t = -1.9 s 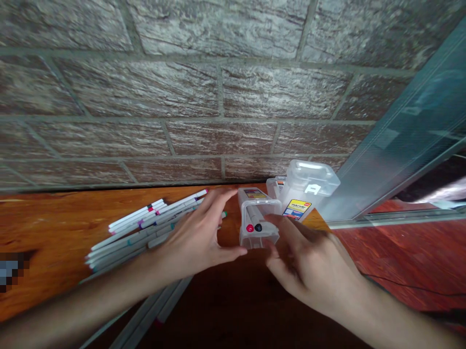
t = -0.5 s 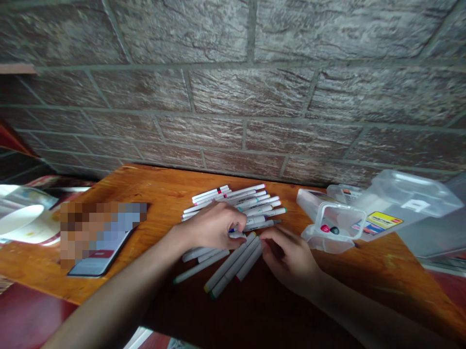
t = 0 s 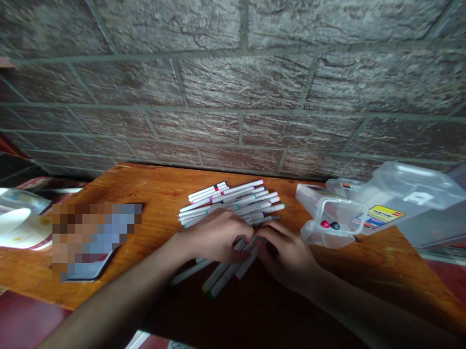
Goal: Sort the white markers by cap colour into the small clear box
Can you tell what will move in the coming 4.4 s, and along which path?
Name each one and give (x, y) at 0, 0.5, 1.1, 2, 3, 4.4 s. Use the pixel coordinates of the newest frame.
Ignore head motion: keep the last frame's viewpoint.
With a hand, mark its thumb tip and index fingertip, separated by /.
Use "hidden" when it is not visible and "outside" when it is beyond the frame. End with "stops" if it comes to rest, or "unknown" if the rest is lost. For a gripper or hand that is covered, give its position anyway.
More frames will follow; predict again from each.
white marker with green caps: (232, 269) (233, 267) (248, 251) (259, 213) (266, 214) (261, 225)
white marker with dark red end and grey tip: (249, 260) (259, 270) (266, 266) stops
left hand: (245, 250)/(242, 250) (251, 253)/(241, 247) (255, 220)/(243, 230) (234, 192)/(237, 196) (253, 203)/(250, 208) (237, 214)/(241, 219)
right hand: (260, 242)/(254, 243) (263, 241)/(255, 238) (276, 240)/(276, 246) (281, 230)/(275, 221) (287, 221)/(282, 216) (281, 222)/(272, 225)

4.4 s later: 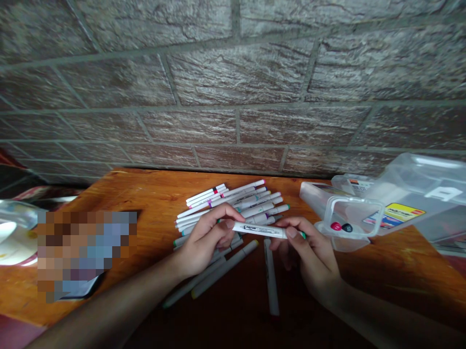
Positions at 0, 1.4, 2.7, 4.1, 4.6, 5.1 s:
white marker with green caps: (264, 231) (262, 232) (262, 236) (259, 221) (262, 218) (264, 217)
left hand: (236, 219)/(242, 224) (241, 230)/(243, 228) (241, 230)/(243, 232) (229, 214)/(239, 215) (231, 213)/(234, 212) (221, 209)/(232, 208)
right hand: (286, 226)/(276, 229) (284, 238)/(280, 234) (285, 234)/(280, 237) (289, 219)/(280, 217) (295, 217)/(283, 211) (307, 214)/(288, 208)

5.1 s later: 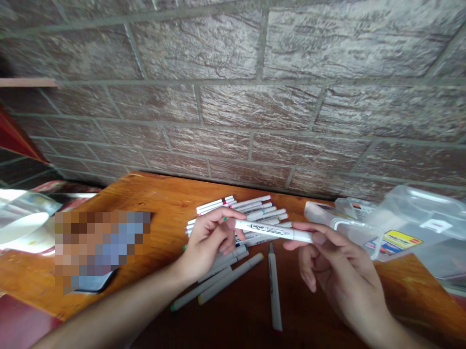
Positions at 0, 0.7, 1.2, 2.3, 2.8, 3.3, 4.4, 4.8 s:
left hand: (236, 220)/(245, 220) (241, 221)/(247, 225) (233, 216)/(246, 213) (234, 218)/(243, 213) (249, 231)/(245, 229) (244, 228)/(245, 226) (229, 215)/(244, 215) (229, 214)/(244, 218)
right hand: (313, 232)/(296, 224) (303, 230)/(291, 228) (311, 222)/(296, 220) (302, 231)/(293, 220) (291, 240)/(293, 236) (296, 236)/(294, 235) (312, 225)/(295, 222) (312, 222)/(294, 227)

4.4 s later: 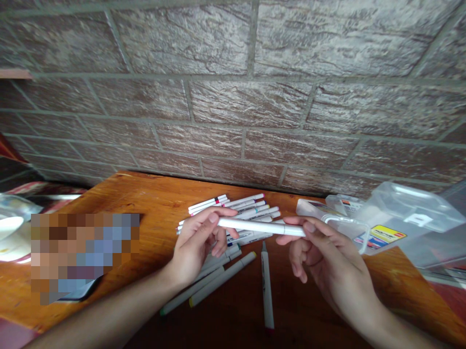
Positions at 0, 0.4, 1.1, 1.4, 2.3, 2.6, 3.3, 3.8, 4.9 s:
left hand: (220, 215)/(236, 214) (219, 214)/(235, 217) (238, 230)/(239, 223) (241, 233)/(240, 226) (240, 233)/(241, 229) (237, 232)/(241, 227) (227, 226)/(239, 221) (224, 223)/(239, 219) (221, 218)/(237, 214)
right hand: (303, 222)/(286, 220) (303, 219)/(286, 224) (282, 236)/(282, 230) (280, 240)/(282, 236) (281, 237)/(278, 233) (284, 233)/(279, 230) (293, 228)/(280, 223) (298, 225)/(283, 220) (299, 223)/(285, 218)

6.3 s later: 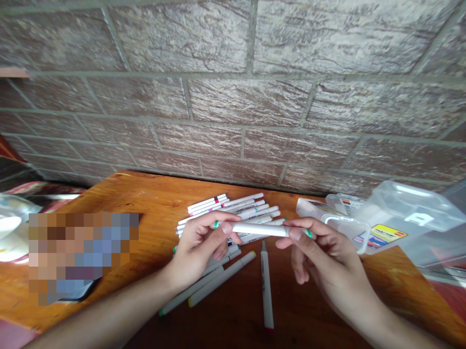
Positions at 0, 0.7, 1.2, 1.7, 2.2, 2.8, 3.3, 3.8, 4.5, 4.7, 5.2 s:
left hand: (231, 225)/(241, 220) (224, 220)/(239, 217) (222, 219)/(238, 217) (222, 218)/(239, 218) (233, 225)/(240, 219) (241, 236)/(242, 226) (238, 233)/(242, 226) (231, 228)/(241, 223) (225, 221)/(240, 217) (224, 220)/(239, 217) (222, 218)/(238, 216)
right hand: (290, 229)/(284, 227) (300, 221)/(284, 217) (303, 220)/(285, 218) (303, 220)/(284, 219) (292, 227)/(282, 222) (284, 235)/(283, 236) (283, 236)/(276, 230) (289, 232)/(283, 229) (297, 227)/(283, 224) (300, 224)/(283, 218) (305, 223)/(285, 214)

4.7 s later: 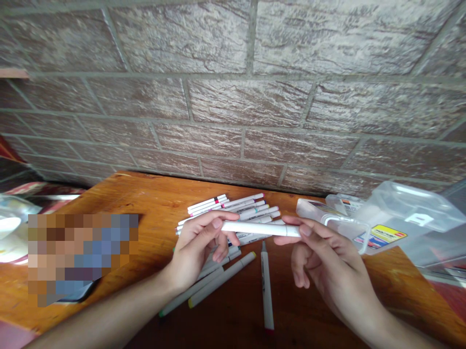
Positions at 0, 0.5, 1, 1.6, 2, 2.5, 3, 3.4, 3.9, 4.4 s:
left hand: (224, 221)/(239, 217) (222, 219)/(238, 217) (221, 218)/(237, 216) (233, 229)/(239, 222) (240, 236)/(240, 228) (236, 232)/(240, 228) (228, 223)/(239, 220) (224, 220)/(239, 220) (224, 221)/(238, 218) (241, 234)/(241, 226)
right hand: (300, 225)/(283, 218) (305, 224)/(285, 215) (304, 226)/(285, 217) (290, 234)/(282, 224) (287, 234)/(281, 235) (284, 233)/(279, 239) (294, 227)/(280, 229) (299, 224)/(280, 224) (298, 223)/(280, 222) (280, 238)/(277, 233)

